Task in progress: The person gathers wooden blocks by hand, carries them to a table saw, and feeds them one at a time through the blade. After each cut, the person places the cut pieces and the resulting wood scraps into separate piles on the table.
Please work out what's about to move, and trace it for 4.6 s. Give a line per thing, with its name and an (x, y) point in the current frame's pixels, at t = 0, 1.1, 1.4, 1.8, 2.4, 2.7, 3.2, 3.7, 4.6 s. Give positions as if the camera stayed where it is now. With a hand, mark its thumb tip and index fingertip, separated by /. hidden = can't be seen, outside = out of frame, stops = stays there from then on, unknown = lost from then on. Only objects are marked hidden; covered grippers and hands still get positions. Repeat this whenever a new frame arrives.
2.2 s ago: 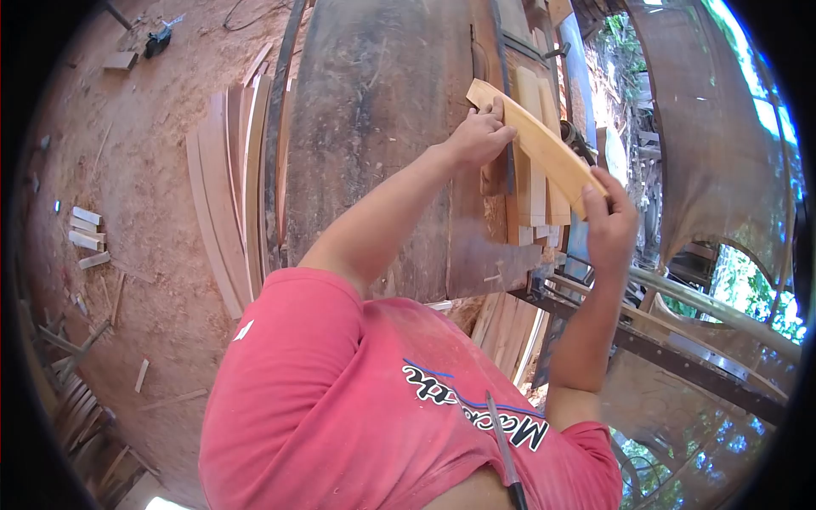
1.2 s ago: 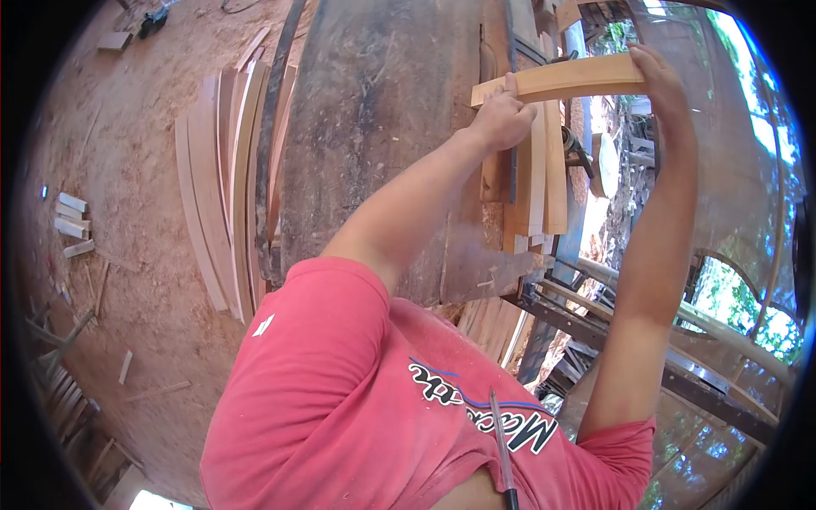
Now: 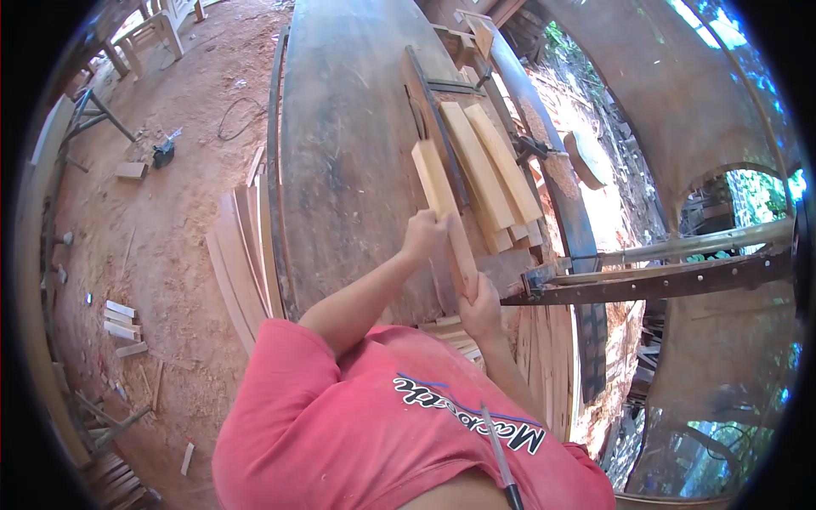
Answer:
curved wooden block: (447, 219) (442, 202) (441, 199) (441, 199) (456, 172) (462, 144) (455, 105) (449, 89) (456, 253)
left hand: (450, 213)/(440, 218) (446, 209)/(442, 215) (445, 205)/(442, 211) (446, 204)/(441, 210) (440, 176)/(439, 183) (443, 159)/(443, 167) (444, 137)/(448, 146) (443, 125)/(449, 134) (447, 275)/(449, 272)
right hand: (460, 295)/(473, 272) (454, 277)/(464, 243) (452, 273)/(462, 239) (451, 274)/(463, 238) (487, 213)/(496, 194) (501, 152)/(508, 143) (492, 59)/(499, 59) (473, 29)/(479, 30) (483, 319)/(478, 316)

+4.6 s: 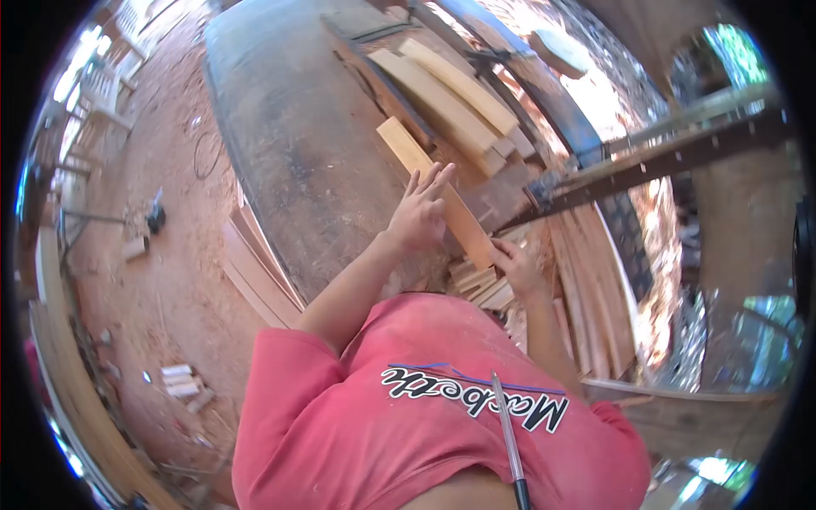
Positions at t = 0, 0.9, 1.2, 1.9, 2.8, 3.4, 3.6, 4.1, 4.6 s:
curved wooden block: (437, 191) (529, 193) (549, 292) (516, 351) hidden hidden hidden hidden hidden
curved wooden block: (435, 99) (435, 99) (435, 99) (435, 99) (449, 167) (419, 173) (427, 171) (427, 157) (425, 148)
left hand: (435, 217)/(436, 213) (540, 176)/(542, 183) (502, 223)/(489, 220) (473, 144)/(460, 152) (468, 276)/(487, 249) (414, 176)/(395, 162) (416, 169)/(404, 155) (417, 157)/(417, 167) (411, 148)/(413, 155)
right hand: (491, 250)/(486, 247) (518, 291)/(536, 253) (575, 349)/(575, 325) (514, 362)/(513, 365) (473, 273)/(498, 222) (448, 237)/(461, 193) (454, 243)/(458, 202) (451, 228)/(448, 188) (443, 217)/(440, 176)

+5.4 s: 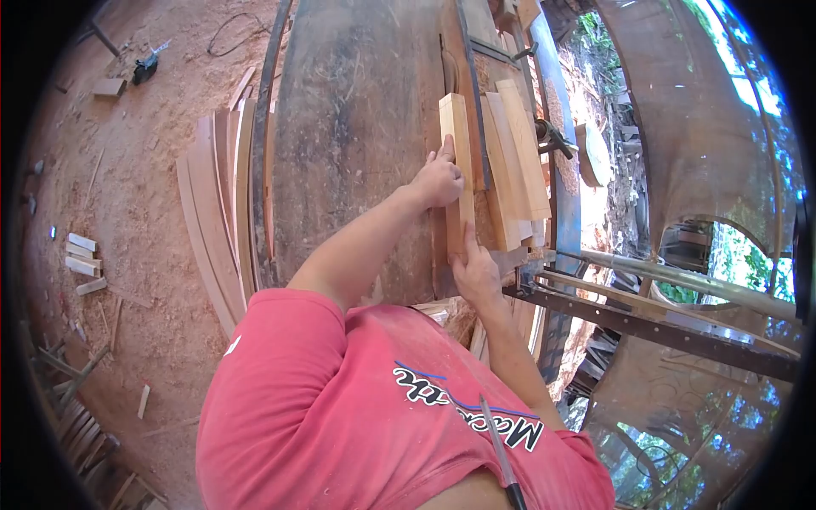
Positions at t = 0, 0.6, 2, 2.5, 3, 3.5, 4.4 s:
curved wooden block: (458, 176) (474, 171) (523, 70) (470, 186) (503, 193) (453, 199) (456, 179)
left hand: (461, 176)/(455, 180) (465, 164)/(457, 169) (484, 105)/(483, 114) (449, 193)/(451, 182) (529, 231)/(515, 215) (461, 210)/(450, 199) (462, 183)/(457, 183)
right hand: (454, 257)/(473, 222) (486, 248)/(499, 212) (561, 15)/(559, 26) (478, 265)/(497, 247) (502, 290)/(522, 267) (455, 287)/(480, 258) (457, 265)/(474, 232)

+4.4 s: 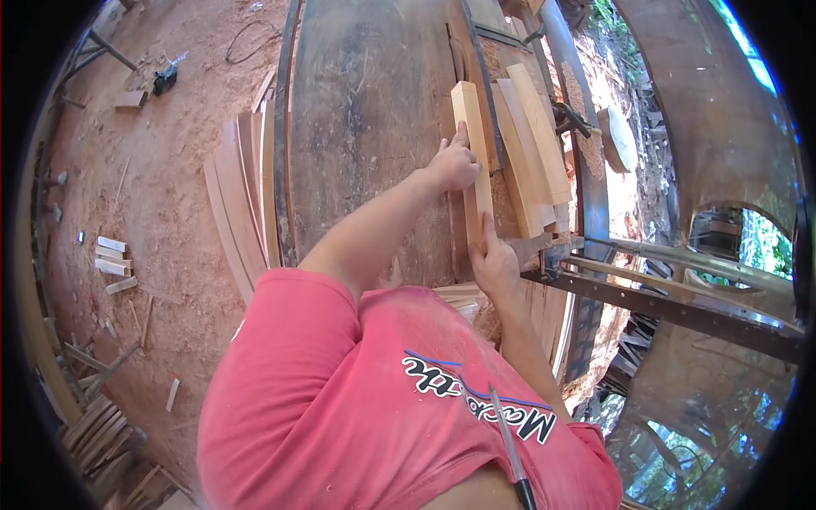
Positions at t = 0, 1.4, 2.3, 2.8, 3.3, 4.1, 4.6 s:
curved wooden block: (474, 163) (512, 129) (508, 48) (513, 131) (478, 203) (456, 236) (519, 282)
left hand: (477, 165)/(473, 166) (489, 123)/(485, 128) (491, 83)/(498, 90) (486, 127)/(485, 122) (488, 216)/(472, 205) (452, 201)/(472, 230) (515, 290)/(511, 284)
right hand: (475, 246)/(491, 213) (554, 165)/(557, 150) outside/(561, 2) (555, 166)/(567, 150) (487, 279)/(488, 268) (503, 304)/(482, 296) (494, 351)/(502, 332)

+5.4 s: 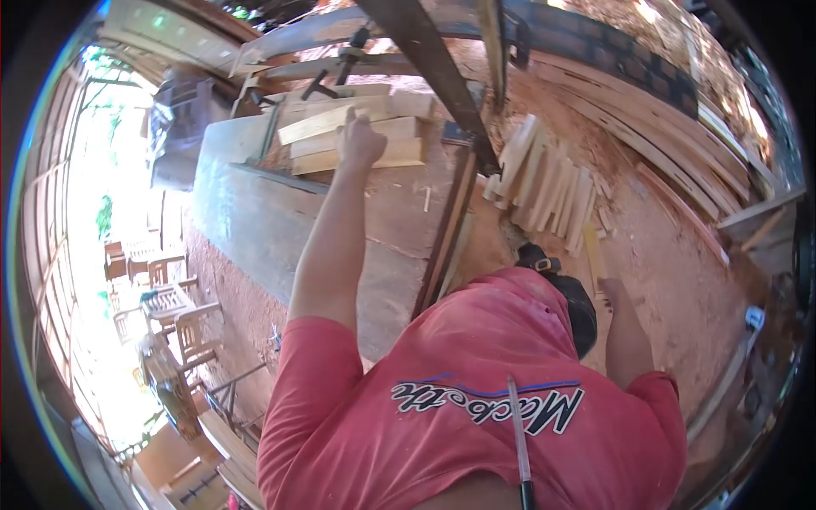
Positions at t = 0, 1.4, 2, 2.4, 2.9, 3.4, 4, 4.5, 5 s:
curved wooden block: (329, 121) (318, 280) (293, 266) (272, 275) (267, 275) (268, 272) (242, 294) (225, 278) (222, 241)
left hand: (373, 135)/(366, 117) (342, 227)/(342, 225) (346, 209)/(358, 209) (340, 204)/(352, 206) (330, 202)/(342, 202) (328, 202)/(340, 198) (306, 211)/(322, 203) (282, 203)/(298, 191) (270, 198)/(285, 183)
right hand: (596, 280)/(597, 289) (413, 290)/(392, 238) (412, 245)/(384, 218) (401, 241)/(372, 216) (388, 238)/(361, 211) (385, 236)/(359, 209) (332, 235)/(315, 210) (228, 205)/(234, 187) (188, 180)/(199, 164)

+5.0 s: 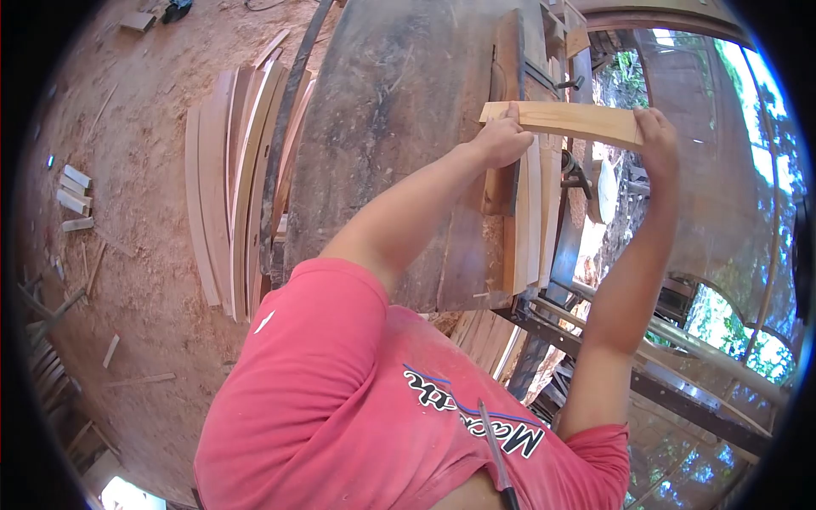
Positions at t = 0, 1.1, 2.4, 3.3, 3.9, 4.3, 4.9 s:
curved wooden block: (565, 120) (489, 254) (483, 220) (486, 197) (497, 198) (537, 186) (565, 123)
left hand: (528, 136)/(523, 142) (466, 267)/(468, 260) (488, 216)/(476, 215) (491, 196)/(480, 195) (492, 187)/(486, 184) (512, 166)/(504, 166) (525, 140)/(522, 142)
right hand: (638, 110)/(633, 117) (480, 328)/(495, 308) (462, 299)/(485, 271) (465, 279)/(489, 249) (483, 281)/(503, 252) (570, 241)/(576, 227) (641, 112)/(634, 123)

